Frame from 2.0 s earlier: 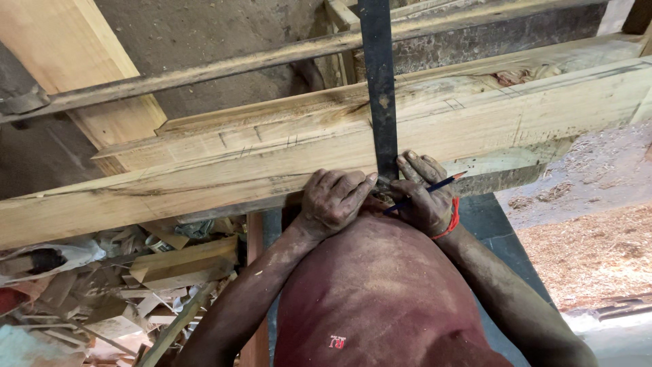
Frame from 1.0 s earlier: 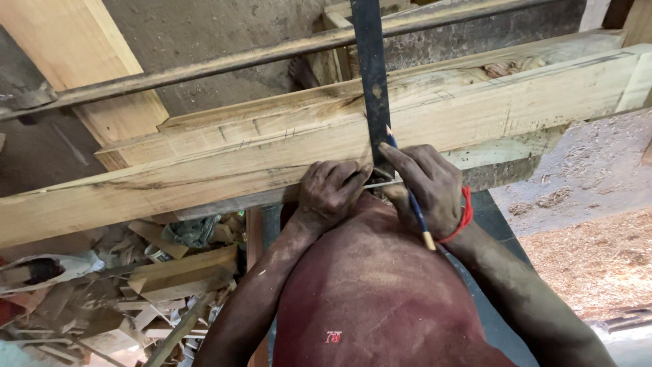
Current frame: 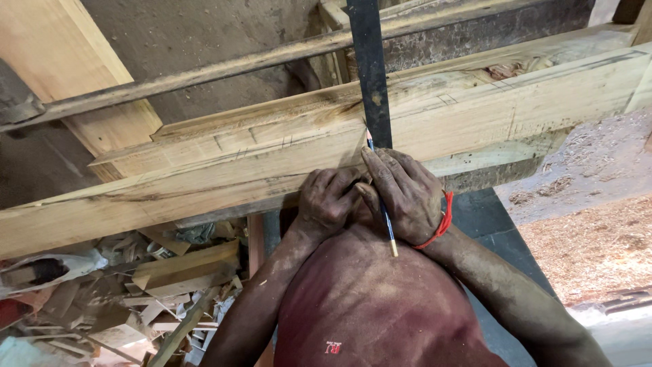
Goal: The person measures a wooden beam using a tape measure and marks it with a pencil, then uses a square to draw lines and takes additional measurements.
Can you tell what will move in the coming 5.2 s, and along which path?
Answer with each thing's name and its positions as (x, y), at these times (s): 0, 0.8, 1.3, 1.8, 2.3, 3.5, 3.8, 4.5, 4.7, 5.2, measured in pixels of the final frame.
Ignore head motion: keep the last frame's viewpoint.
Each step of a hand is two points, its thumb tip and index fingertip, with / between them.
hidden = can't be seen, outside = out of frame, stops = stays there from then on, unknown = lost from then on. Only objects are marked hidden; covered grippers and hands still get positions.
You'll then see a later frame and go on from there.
black metal try square: (375, 100) (376, 99) (376, 102) (381, 103) (381, 109) (390, 124) (394, 125) (390, 116) (386, 111) (402, 107)
dark blue pencil: (381, 194) (385, 198) (392, 217) (395, 194) (477, 193) (431, 227) (428, 225) (430, 221) (439, 214) (470, 216)
left hand: (359, 191)/(362, 180) (359, 190)/(363, 178) (361, 186)/(366, 174) (358, 188)/(364, 179) (362, 185)/(370, 174) (364, 186)/(374, 175) (367, 187)/(375, 176) (366, 183)/(370, 177) (362, 187)/(368, 179) (375, 174)/(376, 166)
right hand: (359, 184)/(367, 149) (364, 186)/(368, 153) (368, 200)/(368, 173) (367, 174)/(376, 178) (446, 167)/(439, 148) (418, 211)/(417, 188) (413, 210)/(419, 190) (413, 204)/(420, 188) (418, 206)/(426, 196) (451, 200)/(458, 196)

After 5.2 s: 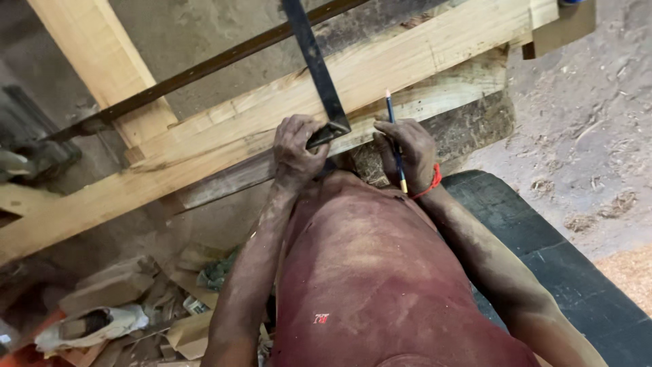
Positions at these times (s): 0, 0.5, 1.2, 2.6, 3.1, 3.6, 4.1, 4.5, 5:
black metal try square: (318, 69) (260, 101) (168, 117) (142, 132) stops
dark blue pencil: (396, 142) (429, 130) hidden (533, 84) (386, 168) (363, 163) (384, 104) (372, 82) (361, 83)
blue and white tape measure: (572, 1) (572, 1) hidden (562, 66) (359, 176) (316, 192) (260, 160) (248, 145) (250, 143)
left hand: (325, 139)/(319, 127) (291, 155)/(271, 143) (224, 162)/(197, 148) (304, 164)/(295, 149) (372, 195)/(356, 144) (326, 191)/(326, 158) (266, 147)/(261, 152) (259, 138)/(250, 134) (264, 135)/(251, 133)
right hand: (377, 132)/(377, 124) (419, 117)/(416, 108) (555, 86)/(565, 72) (549, 68)/(545, 73) (362, 153)/(361, 158) (335, 172)/(338, 172) (348, 108)/(355, 112) (348, 87)/(359, 91) (342, 96)/(352, 97)

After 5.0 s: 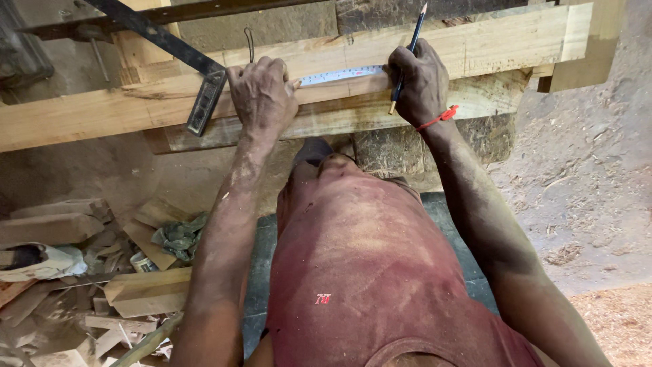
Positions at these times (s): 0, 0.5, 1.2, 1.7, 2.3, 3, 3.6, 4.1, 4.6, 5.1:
dark blue pencil: (409, 58) (409, 58) (410, 57) (409, 57) (411, 53) (411, 55) (411, 55) (411, 55) (411, 57) (445, 72)
left hand: (296, 85)/(283, 79) (294, 83)/(284, 75) (295, 81)/(283, 74) (292, 78)/(283, 74) (292, 77)/(284, 76) (288, 78)/(286, 75) (290, 79)/(287, 76) (288, 76)/(286, 74) stops
right hand: (386, 67)/(396, 70) (389, 61)/(397, 62) (392, 61)/(400, 62) (394, 63)/(401, 62) (397, 63)/(401, 61) (395, 65)/(400, 62) (396, 61)/(401, 62) (397, 64)/(400, 61) (398, 64)/(398, 60) (437, 64)/(418, 46)

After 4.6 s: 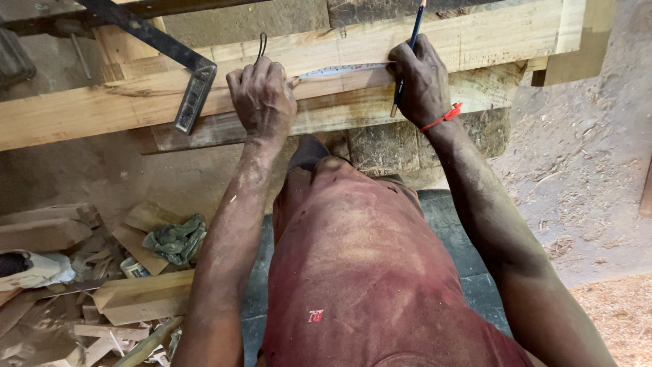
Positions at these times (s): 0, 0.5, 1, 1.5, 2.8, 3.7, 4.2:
dark blue pencil: (409, 57) (443, 73) (436, 76) (416, 83) stops
right hand: (396, 64)/(395, 60) (436, 65)/(416, 46) (400, 73)/(403, 72) (380, 75)/(380, 69) stops

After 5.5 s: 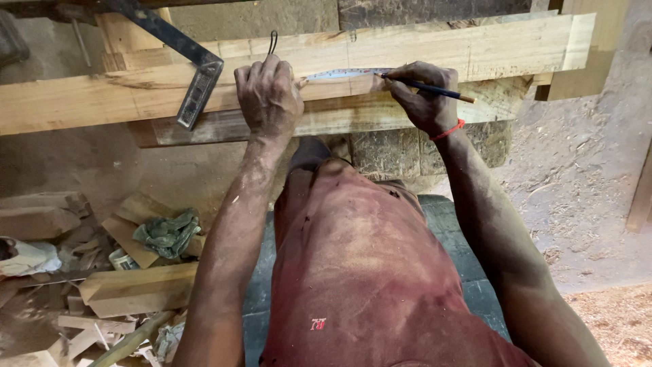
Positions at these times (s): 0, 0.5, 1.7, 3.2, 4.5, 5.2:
left hand: (288, 76)/(285, 75) (292, 79)/(287, 75) (289, 81)/(288, 77) (299, 85)/(294, 80) (302, 85)/(294, 78) (304, 82)/(295, 78)
right hand: (389, 80)/(390, 74) (387, 78)/(389, 72) (388, 81)/(390, 73) (398, 74)/(404, 70) (394, 74)/(402, 67) (391, 80)/(396, 65)

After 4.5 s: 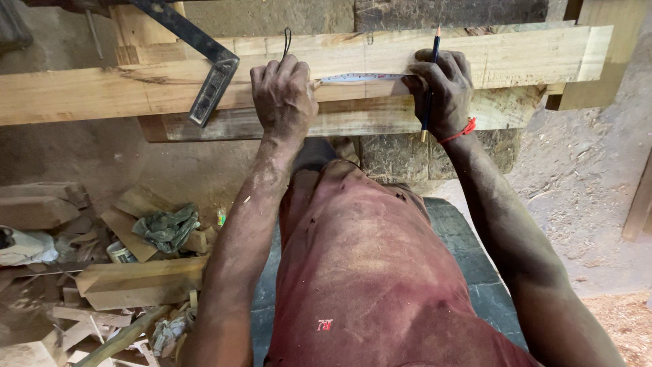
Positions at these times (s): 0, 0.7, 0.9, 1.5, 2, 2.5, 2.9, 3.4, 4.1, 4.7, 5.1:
dark blue pencil: (431, 84) (430, 97) (418, 118) (389, 103) (397, 107) (418, 139) (416, 137) (415, 116) (389, 102) stops
right hand: (404, 75)/(413, 68) (403, 80)/(408, 66) (395, 95)/(372, 79) (361, 90)/(360, 87) (368, 96)/(366, 95) (389, 129)/(389, 129) (388, 123)/(382, 118) (386, 102)/(381, 97) (353, 89)/(356, 87) stops

